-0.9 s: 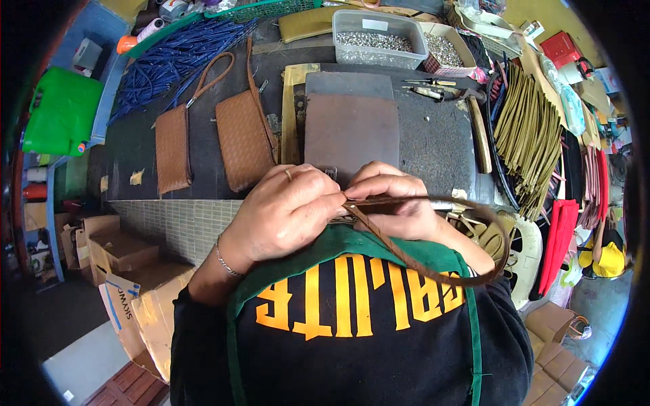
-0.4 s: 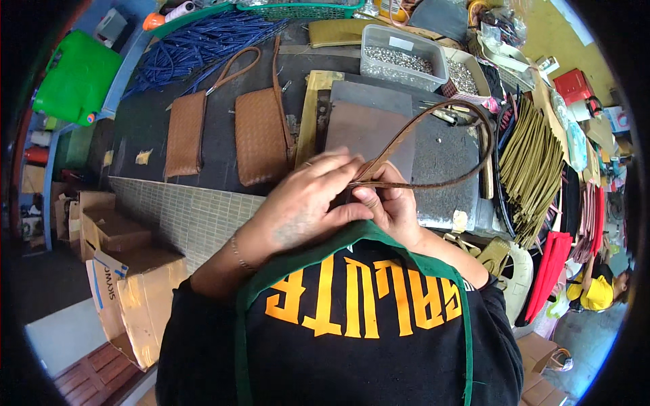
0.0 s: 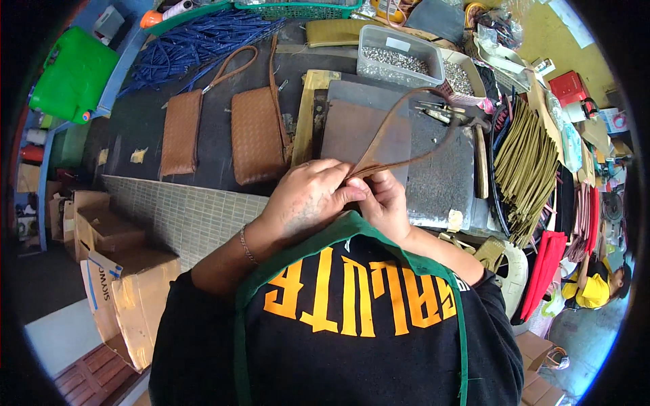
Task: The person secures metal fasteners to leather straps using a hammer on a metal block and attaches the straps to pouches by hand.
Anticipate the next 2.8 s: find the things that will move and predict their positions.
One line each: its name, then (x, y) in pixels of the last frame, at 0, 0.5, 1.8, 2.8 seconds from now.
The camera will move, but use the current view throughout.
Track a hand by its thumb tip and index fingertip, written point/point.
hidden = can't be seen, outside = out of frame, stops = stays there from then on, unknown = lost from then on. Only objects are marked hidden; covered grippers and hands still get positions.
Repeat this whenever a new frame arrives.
brown woven pouch with looped wrist strap: (368, 162) (373, 175) (191, 131) (191, 131)
straight brown leather strap: (274, 89) (274, 89) (274, 89) (394, 107)
left hand: (361, 201)/(350, 172) (351, 190)/(349, 188) (276, 97)/(269, 90) (341, 147)/(348, 156)
right hand: (350, 186)/(350, 180) (363, 187)/(364, 155) (352, 204)/(350, 185) (418, 84)/(403, 89)

